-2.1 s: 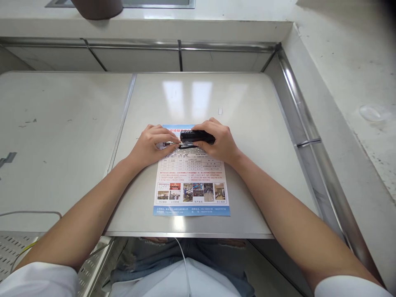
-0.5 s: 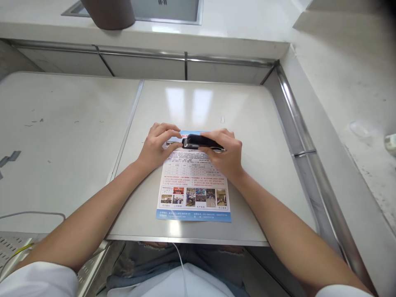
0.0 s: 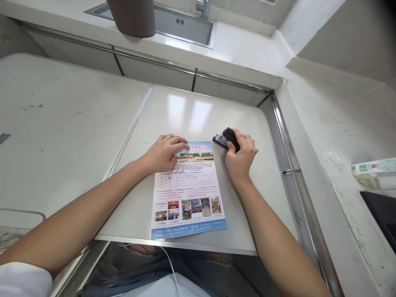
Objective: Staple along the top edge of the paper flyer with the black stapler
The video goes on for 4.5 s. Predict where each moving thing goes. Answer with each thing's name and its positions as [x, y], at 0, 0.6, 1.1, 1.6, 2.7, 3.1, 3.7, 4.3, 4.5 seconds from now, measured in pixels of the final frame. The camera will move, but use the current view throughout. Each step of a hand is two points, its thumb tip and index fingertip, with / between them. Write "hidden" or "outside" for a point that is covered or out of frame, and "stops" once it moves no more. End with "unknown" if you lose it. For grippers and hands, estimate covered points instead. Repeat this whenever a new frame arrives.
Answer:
black stapler: [228, 140] [219, 145] [210, 144] [210, 144] [209, 145] [208, 146] [215, 142] [219, 140] [189, 164]
printed paper flyer: [189, 186] [182, 184] [182, 188] stops
left hand: [172, 157]/[189, 151] [174, 156]/[191, 152] [180, 156]/[194, 153] [181, 156]/[193, 153] [181, 157]/[193, 153] [181, 157]/[193, 153] [181, 157]/[193, 153] [181, 141]/[187, 138] [174, 132]/[178, 130]
right hand: [232, 144]/[230, 129] [219, 147]/[213, 137] [215, 147]/[206, 136] [215, 148]/[207, 137] [214, 149]/[206, 138] [213, 150]/[205, 141] [223, 148]/[216, 133] [220, 147]/[220, 141] [192, 168]/[193, 165]

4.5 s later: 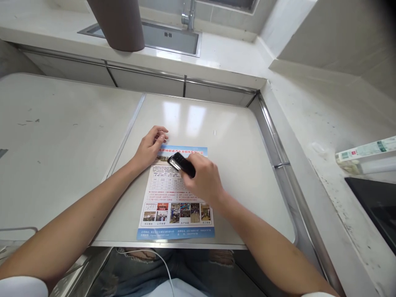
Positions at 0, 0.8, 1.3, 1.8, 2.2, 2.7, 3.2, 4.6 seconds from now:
black stapler: [183, 165] [220, 164] [222, 165] [194, 161] [161, 155] [178, 163] [203, 168] [196, 157]
printed paper flyer: [179, 190] [217, 182] [216, 182] [189, 179] [154, 174] [171, 181] [195, 186] [195, 184]
strip of staples: [215, 133] [215, 133] [215, 133] [184, 129] [157, 125] stops
left hand: [166, 136]/[170, 134] [165, 136]/[169, 138] [155, 127]/[149, 140] [108, 110]/[106, 130] [103, 110]/[103, 131] [120, 115]/[113, 133] [152, 133]/[134, 144] [175, 157]/[181, 160]
right hand: [186, 169]/[187, 165] [219, 173]/[218, 169] [217, 142]/[218, 136] [186, 141]/[185, 129] [155, 136]/[156, 121] [174, 142]/[176, 128] [197, 147]/[199, 134] [196, 162]/[193, 156]

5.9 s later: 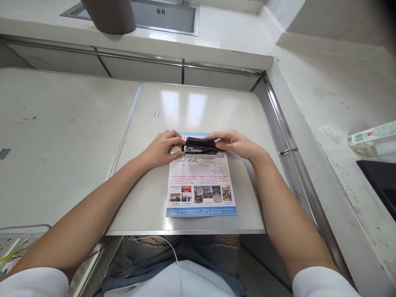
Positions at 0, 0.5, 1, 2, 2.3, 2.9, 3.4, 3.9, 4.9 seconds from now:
black stapler: [200, 146] [201, 146] [200, 141] [212, 132] [205, 145] stops
strip of staples: hidden hidden hidden [160, 125] [167, 127] [181, 148] [215, 121] [223, 120] [223, 117]
left hand: [185, 153]/[186, 146] [185, 154]/[186, 147] [183, 142]/[180, 133] [163, 120]/[163, 118] [169, 127]/[170, 124] [186, 153]/[187, 148] [169, 129]/[171, 130] [160, 127]/[159, 118] [163, 129]/[164, 123]
right hand: [214, 146]/[203, 140] [215, 147]/[206, 140] [200, 148]/[194, 137] [210, 139]/[208, 129] [206, 151]/[202, 143] [189, 157]/[179, 157] [219, 127]/[215, 128] [228, 126]/[222, 121] [231, 127]/[224, 118]

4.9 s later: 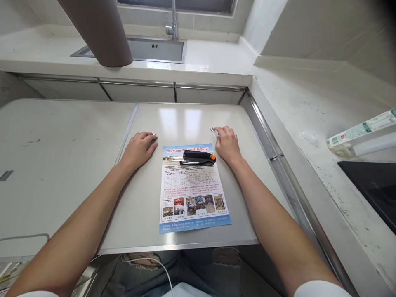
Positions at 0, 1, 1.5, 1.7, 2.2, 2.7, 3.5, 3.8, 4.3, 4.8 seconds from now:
black stapler: [198, 158] [194, 158] [194, 157] [193, 158] [193, 158] [188, 167] [219, 136] [212, 141] [207, 142] [203, 142]
printed paper flyer: [192, 186] [192, 186] [192, 186] [192, 186] [192, 186] [192, 186] [185, 187] stops
strip of staples: [155, 135] [166, 150] [173, 159] [166, 160] [165, 160] hidden hidden hidden hidden hidden
left hand: [156, 143]/[158, 138] [174, 155]/[175, 158] [176, 161]/[176, 160] [176, 161]/[178, 162] [176, 161]/[178, 161] [177, 170]/[178, 161] [170, 165]/[180, 157] [172, 163]/[178, 155] stops
right hand: [220, 137]/[213, 130] [191, 162]/[189, 156] [192, 161]/[190, 156] [192, 162]/[191, 157] [191, 162]/[191, 157] [186, 171]/[185, 167] [219, 137]/[215, 128] [213, 142]/[207, 132] [206, 144]/[199, 134] [202, 144]/[196, 136]

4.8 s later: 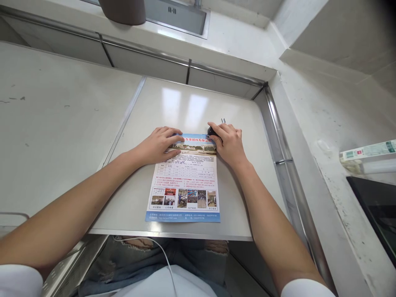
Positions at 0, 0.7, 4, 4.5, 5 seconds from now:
black stapler: [213, 133] [210, 134] [218, 156] [192, 146] [150, 143]
printed paper flyer: [185, 175] [185, 175] [220, 169] [193, 160] [146, 160]
right hand: [213, 135]/[207, 125] [212, 137]/[205, 128] [214, 139]/[219, 124] [185, 132]/[190, 117] [147, 126]/[156, 109]

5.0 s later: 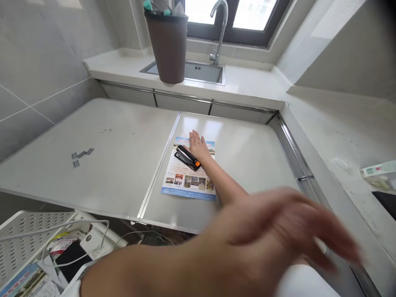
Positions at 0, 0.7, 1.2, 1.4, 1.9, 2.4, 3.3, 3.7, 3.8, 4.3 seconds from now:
black stapler: [187, 158] [192, 158] [215, 172] [217, 171] [217, 171] [219, 172] [218, 164] [223, 165] stops
printed paper flyer: [191, 168] [199, 171] [232, 187] [237, 183] stops
right hand: [185, 145]/[191, 133] [191, 145]/[194, 135] [212, 157]/[213, 146] [217, 155]/[216, 150] [220, 157]/[219, 154] [219, 160]/[229, 170] [221, 169]/[217, 158] [239, 169]/[228, 161] stops

